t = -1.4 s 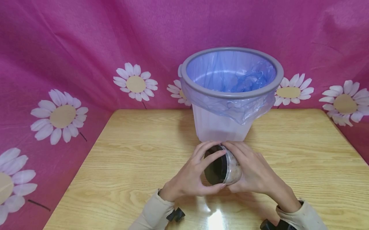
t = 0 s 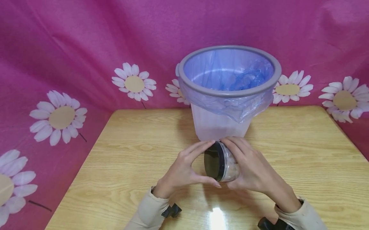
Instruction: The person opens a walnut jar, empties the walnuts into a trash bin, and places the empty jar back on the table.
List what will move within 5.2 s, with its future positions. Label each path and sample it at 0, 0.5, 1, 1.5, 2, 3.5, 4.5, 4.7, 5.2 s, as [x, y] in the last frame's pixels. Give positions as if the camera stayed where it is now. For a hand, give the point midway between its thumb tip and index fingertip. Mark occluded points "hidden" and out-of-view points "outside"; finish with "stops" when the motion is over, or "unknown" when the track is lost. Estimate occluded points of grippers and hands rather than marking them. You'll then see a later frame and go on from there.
left hand: [216, 161] [217, 159] [220, 165] [218, 160] [217, 164] [217, 163] [219, 166] [220, 168] [219, 161]

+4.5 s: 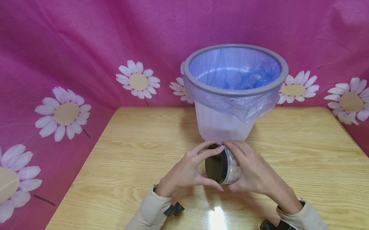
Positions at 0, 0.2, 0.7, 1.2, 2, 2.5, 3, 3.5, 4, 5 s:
left hand: [223, 166] [224, 168] [223, 160] [220, 153] [216, 161] [214, 162] [216, 158] [215, 157] [217, 155] [219, 159]

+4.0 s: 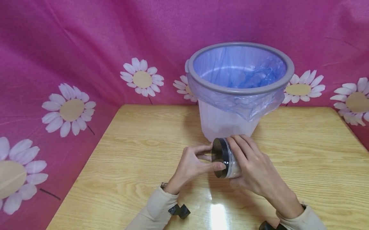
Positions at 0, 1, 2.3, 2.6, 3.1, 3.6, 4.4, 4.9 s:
clear plastic walnut jar: [234, 161] [232, 166] [229, 167] [229, 167] [229, 165] [230, 165] [223, 166] [221, 167]
black round jar lid: [220, 158] [216, 163] [216, 164] [217, 164] [215, 161] [216, 161] [210, 161] [208, 162]
right hand: [230, 156] [226, 161] [225, 162] [225, 162] [224, 162] [225, 160] [219, 161] [217, 161]

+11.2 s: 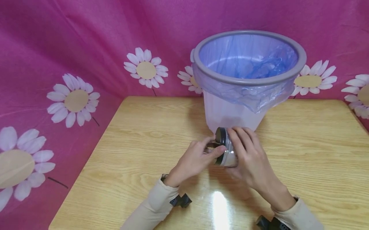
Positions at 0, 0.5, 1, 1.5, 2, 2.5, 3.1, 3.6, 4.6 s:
clear plastic walnut jar: [230, 151] [238, 156] [237, 158] [236, 157] [234, 157] [229, 154] [235, 156] stops
black round jar lid: [220, 146] [221, 152] [222, 155] [220, 154] [219, 153] [217, 150] [218, 153] [219, 151] [220, 150]
left hand: [224, 141] [223, 152] [223, 155] [225, 154] [224, 150] [222, 139] [223, 150] [223, 142] [220, 150]

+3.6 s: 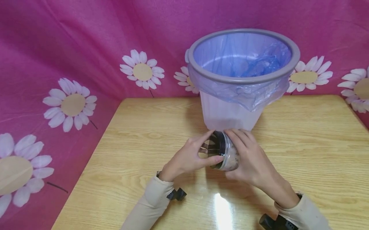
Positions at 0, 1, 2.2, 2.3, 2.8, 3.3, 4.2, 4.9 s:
left hand: [220, 141] [218, 149] [221, 150] [222, 150] [221, 146] [221, 140] [224, 150] [224, 146]

